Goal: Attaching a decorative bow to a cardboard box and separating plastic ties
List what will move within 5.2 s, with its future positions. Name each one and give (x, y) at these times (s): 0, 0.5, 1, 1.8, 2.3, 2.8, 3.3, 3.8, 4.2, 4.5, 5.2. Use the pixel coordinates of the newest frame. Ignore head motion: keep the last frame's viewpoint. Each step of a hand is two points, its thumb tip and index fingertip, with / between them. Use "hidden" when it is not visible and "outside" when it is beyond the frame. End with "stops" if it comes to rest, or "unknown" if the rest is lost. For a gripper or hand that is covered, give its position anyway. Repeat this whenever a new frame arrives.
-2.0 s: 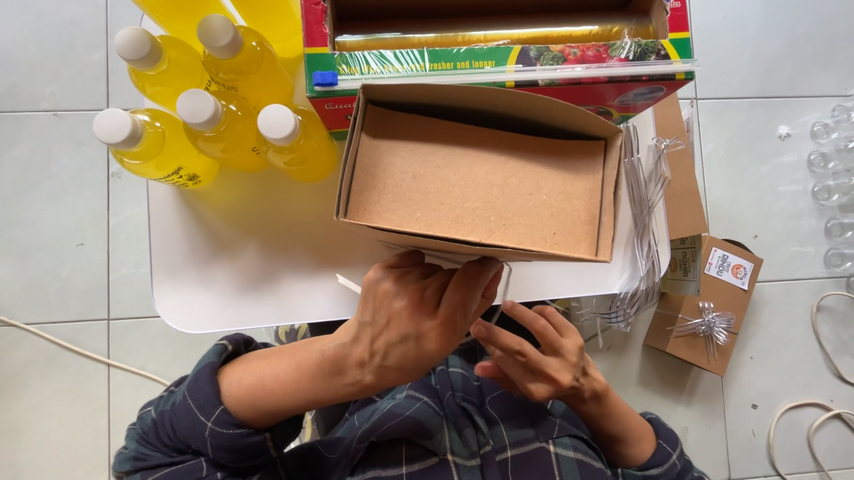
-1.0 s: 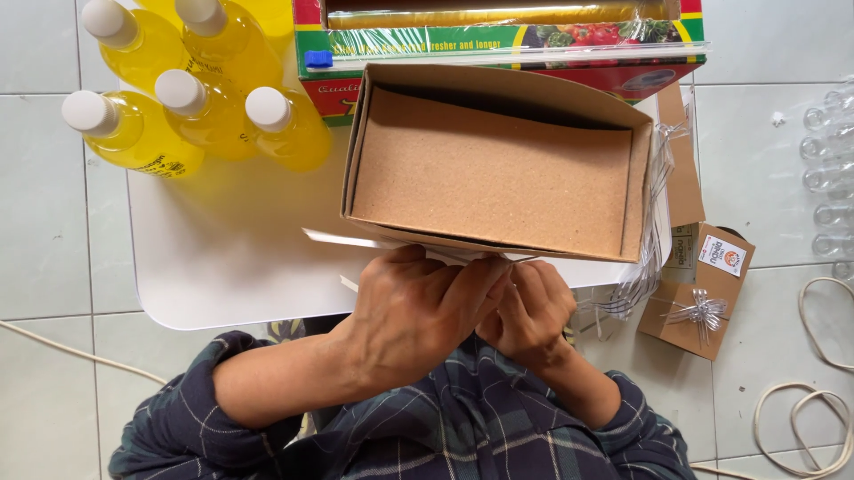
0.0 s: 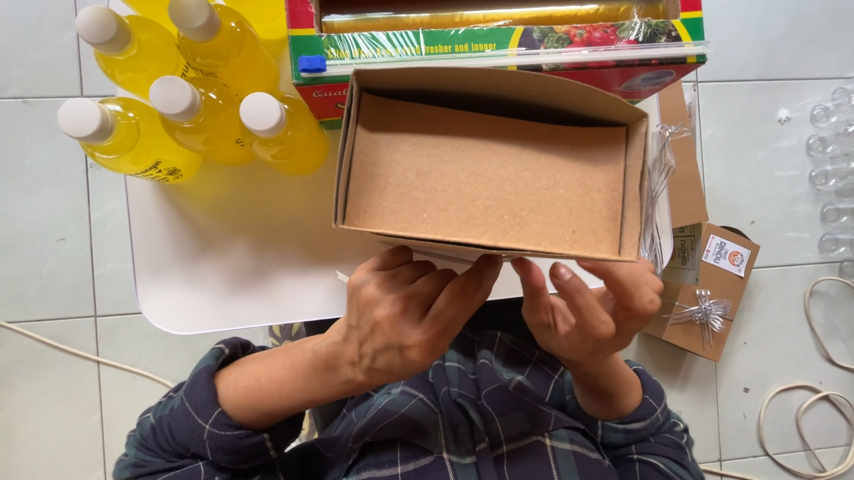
open brown cardboard box: (491, 168) (504, 179) (504, 177) (515, 184) (518, 184) (514, 192) (489, 165) (505, 168) (525, 160) (520, 159) (472, 155)
silver pull-ribbon bow: (506, 259) (488, 270) (490, 269) (518, 281) (519, 273) (601, 329) (588, 315) (502, 262) (505, 247) (432, 347) (492, 332)
left hand: (480, 275)/(493, 253) (489, 287)/(497, 273) (482, 283)/(498, 264) (484, 290)/(499, 270) (477, 285)/(486, 268) (465, 272)/(458, 270) (427, 263)/(414, 260) (429, 274)/(418, 259) (403, 260)/(401, 274) (408, 257)/(395, 266) (483, 336)/(467, 337)
right hand: (519, 266)/(563, 272) (502, 268)/(522, 256) (525, 276)/(523, 249) (570, 308)/(575, 299) (577, 298)/(588, 297) (573, 296)/(580, 290) (567, 280)/(581, 279) (583, 255)/(607, 257) (651, 247)/(658, 247) (670, 219)/(687, 214) (638, 294)/(647, 295)

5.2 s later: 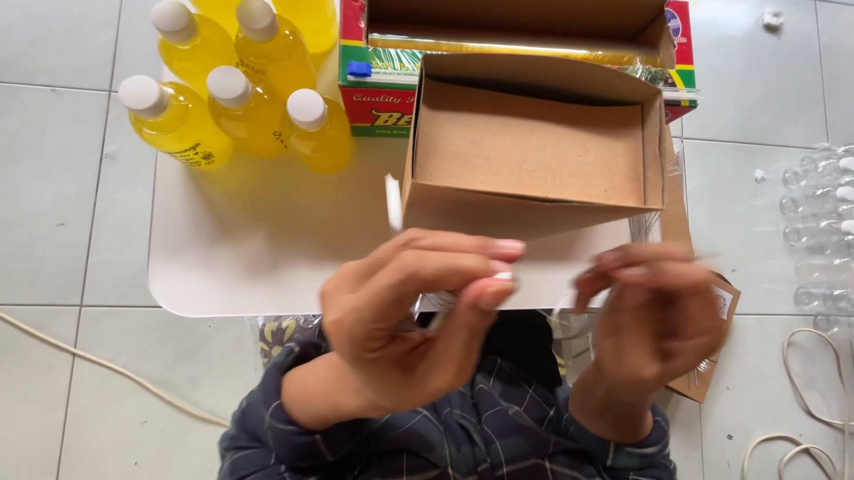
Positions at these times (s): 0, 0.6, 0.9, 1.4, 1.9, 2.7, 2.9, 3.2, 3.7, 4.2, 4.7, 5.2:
silver pull-ribbon bow: (498, 304) (562, 283) (593, 332) (541, 296) (517, 276) (614, 222) (529, 265) (555, 280) (661, 332) (804, 377) hidden hidden
left hand: (500, 278)/(489, 272) (494, 337)/(483, 322) (474, 336)/(463, 275) (513, 299)/(510, 287) (501, 292)/(496, 268) (482, 351)/(457, 260) (513, 360)/(465, 243) (552, 296)/(541, 238) (665, 405)/(660, 293) (714, 469)/(751, 393) (629, 432)/(649, 390) (630, 258)/(661, 215)
right hand: (630, 275)/(638, 273) (593, 251)/(591, 236) (628, 266)/(606, 253) (650, 266)/(640, 245) (662, 258)/(645, 207) (614, 223)/(634, 189) (546, 271)/(546, 224) (553, 281)/(578, 250) (635, 339)/(675, 304) (801, 379)/(833, 350) (577, 324)/(591, 317) (655, 209)/(668, 206)

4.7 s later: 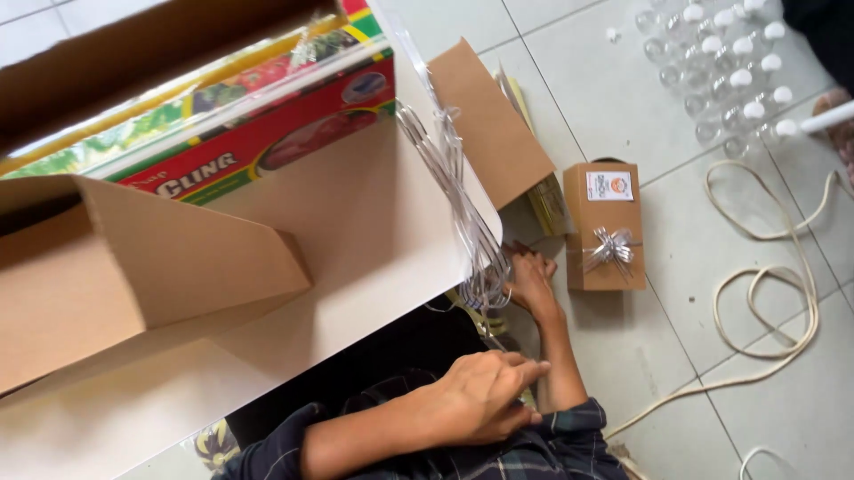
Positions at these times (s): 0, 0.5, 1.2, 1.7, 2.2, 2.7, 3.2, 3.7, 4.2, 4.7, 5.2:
loose bundle of silver ribbons: (460, 213) (460, 213) (432, 217) (431, 197) (468, 225) (496, 287) (491, 278) (487, 269) (560, 269) (429, 241) (445, 224)
left hand: (524, 414)/(536, 357) (437, 256)/(439, 202) (438, 234)/(420, 183) (440, 238)/(420, 185) (437, 263)/(432, 213) (499, 336)/(509, 298) (463, 325)/(471, 293) (463, 328)/(471, 284) (507, 351)/(497, 273) (415, 337)/(390, 253) (433, 311)/(418, 240)
right hand: (502, 282)/(514, 266) (448, 187)/(466, 172) (441, 218)/(426, 207) (425, 224)/(436, 202) (469, 242)/(473, 212) (499, 294)/(498, 264) (483, 289)/(481, 265) (481, 276)/(489, 251) (573, 242)/(558, 203) (435, 202)/(417, 162) (433, 220)/(440, 174)

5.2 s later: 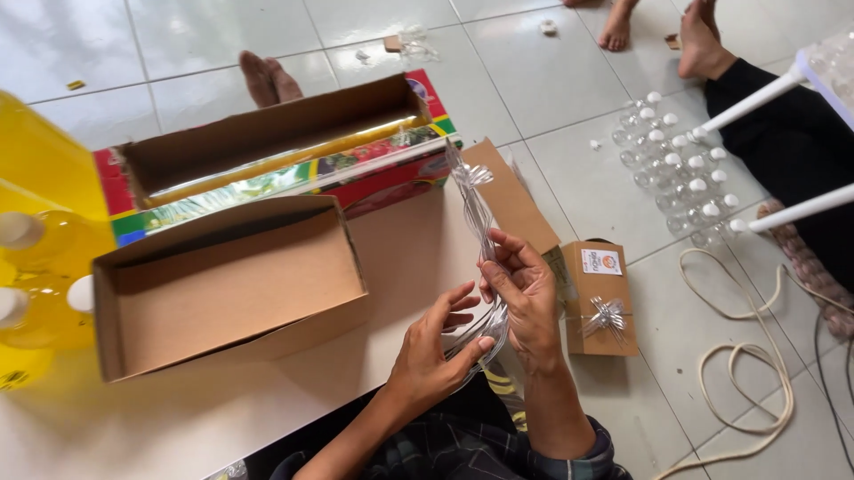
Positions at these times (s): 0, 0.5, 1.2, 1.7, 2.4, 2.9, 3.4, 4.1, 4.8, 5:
loose bundle of silver ribbons: (494, 273) (551, 287) (570, 314) (522, 348) hidden hidden hidden hidden hidden hidden
clear packet of silver ribbon strips: (467, 150) (467, 150) (467, 150) (467, 150) (467, 150) (530, 199) (477, 269) (471, 294) (379, 280) (374, 265)
left hand: (487, 346)/(472, 286) (535, 363)/(520, 304) (560, 427)/(551, 346) (526, 413)/(519, 362) (518, 401)/(519, 358) (523, 401)/(531, 354) (519, 341)/(484, 246) (501, 273)/(494, 224) (428, 281)/(445, 272) (427, 278)/(439, 256)
right hand: (485, 269)/(490, 233) (544, 273)/(549, 247) (567, 314)/(562, 295) (513, 340)/(509, 324) (469, 222)/(474, 214) (520, 212)/(527, 196) (506, 332)/(527, 291) (492, 344)/(494, 322) (463, 335)/(462, 299) (444, 354)/(462, 320)

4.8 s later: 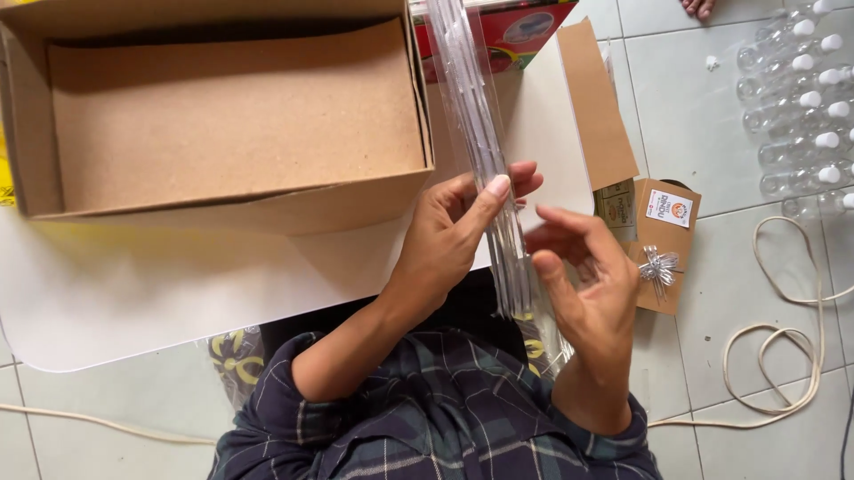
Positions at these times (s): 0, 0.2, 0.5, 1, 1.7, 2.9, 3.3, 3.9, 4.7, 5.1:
clear packet of silver ribbon strips: (483, 147) (480, 133) (465, 108) (456, 101) (453, 105) (466, 117) (473, 112) (485, 108) (484, 107) (505, 125)
single silver ribbon strip: hidden hidden hidden hidden hidden hidden hidden hidden (564, 257) (673, 184)
left hand: (512, 173)/(531, 168) (510, 170)/(527, 147) (504, 165)/(516, 135) (493, 166)/(507, 141) (486, 163)/(503, 141) (503, 178)/(510, 157) (512, 178)/(528, 148) (520, 168)/(531, 153) (515, 170)/(533, 152) (542, 195)/(553, 198)
right hand: (530, 250)/(535, 208) (496, 264)/(526, 232) (521, 240)/(531, 233) (550, 251)/(546, 253) (553, 254)/(551, 249) (551, 273)/(559, 273) (584, 256)/(549, 230) (533, 240)/(542, 246) (587, 305)/(585, 305) (667, 185)/(637, 166)

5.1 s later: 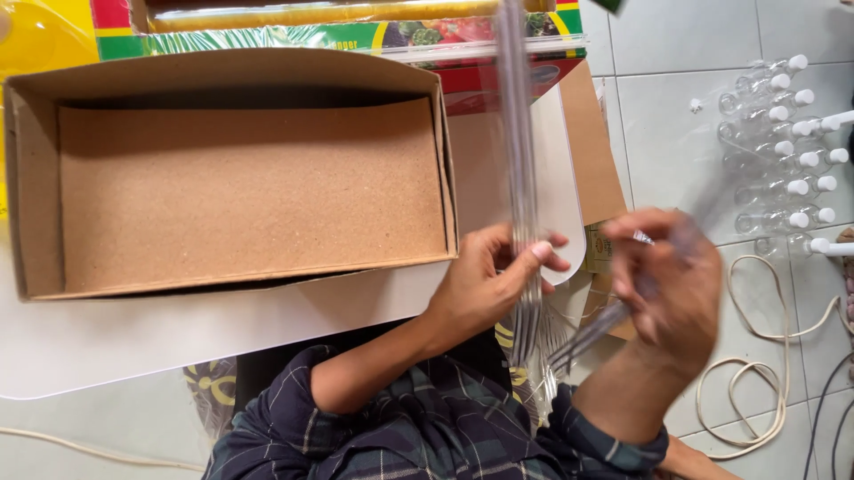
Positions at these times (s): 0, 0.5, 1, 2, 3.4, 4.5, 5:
clear packet of silver ribbon strips: (520, 180) (683, 174) (617, 189) (605, 186) (555, 174) (537, 205) (550, 227)
single silver ribbon strip: (674, 251) (755, 182) (699, 185) (692, 181) (589, 181) (679, 218) (756, 357)
left hand: (551, 248)/(559, 250) (586, 305)/(597, 271) (573, 265)/(569, 227) (560, 247)/(557, 270) (563, 225)/(540, 170) (536, 228)/(543, 198) (555, 263)/(574, 221)
right hand: (669, 252)/(640, 228) (673, 185)/(687, 156) (619, 201)/(650, 163) (613, 197)/(641, 171) (547, 116)/(562, 82) (719, 124)/(698, 107) (832, 271)/(812, 303)

